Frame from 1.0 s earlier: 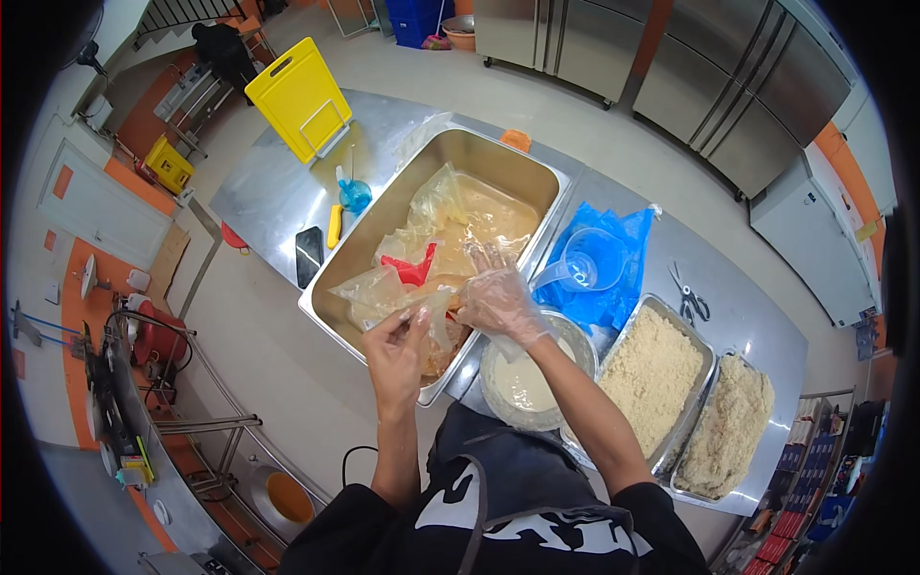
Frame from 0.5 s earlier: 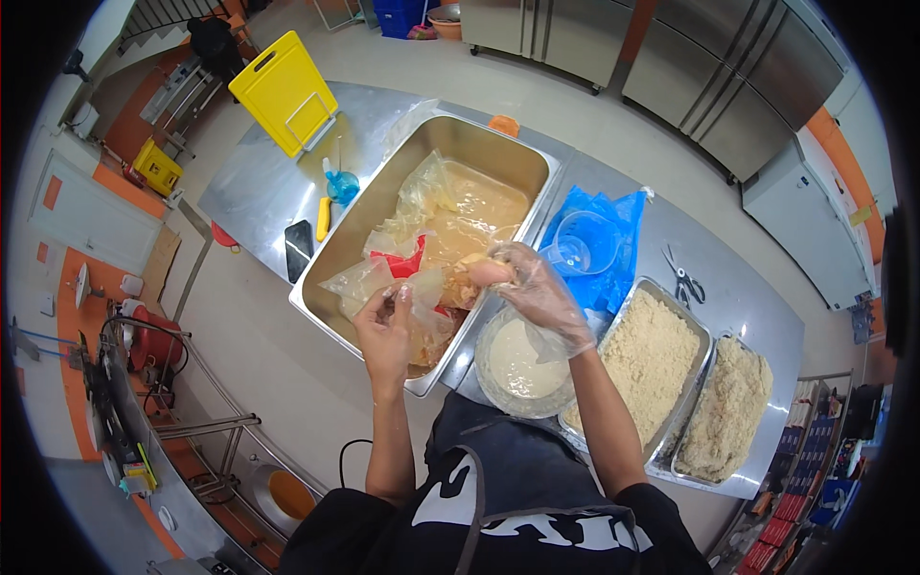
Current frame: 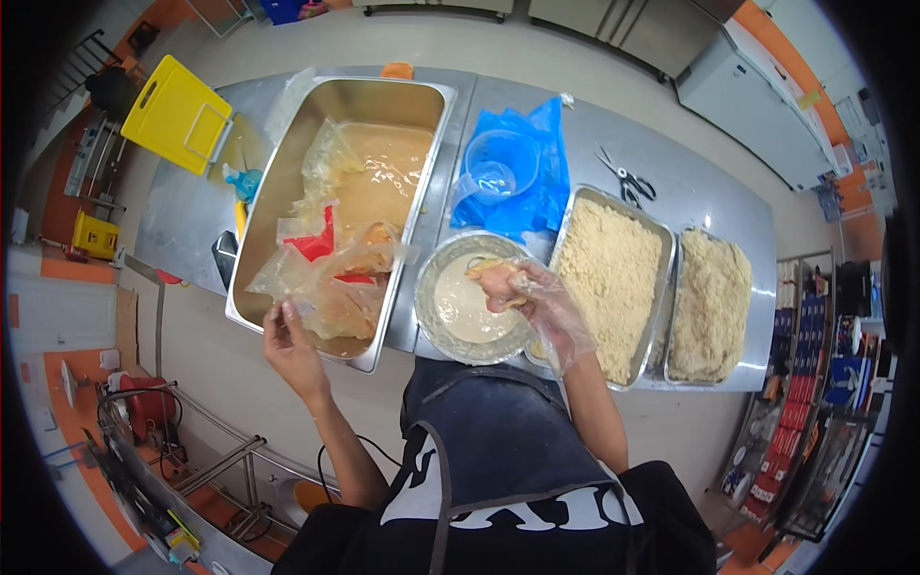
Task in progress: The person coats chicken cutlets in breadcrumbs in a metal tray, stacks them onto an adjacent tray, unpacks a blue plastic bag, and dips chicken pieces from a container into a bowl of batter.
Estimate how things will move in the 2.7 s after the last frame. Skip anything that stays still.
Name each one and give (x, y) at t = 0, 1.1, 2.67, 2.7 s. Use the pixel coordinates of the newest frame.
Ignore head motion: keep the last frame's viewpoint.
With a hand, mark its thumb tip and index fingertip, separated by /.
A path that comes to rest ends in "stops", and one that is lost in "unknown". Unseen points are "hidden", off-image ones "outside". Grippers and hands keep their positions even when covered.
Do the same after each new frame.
raw chicken piece: (497, 282) (473, 305) stops
left hand: (288, 301)/(291, 295) (298, 310)/(298, 310) stops
right hand: (515, 279)/(510, 264) (469, 291)/(474, 282) (486, 315)/(476, 310) (490, 319)/(479, 315)

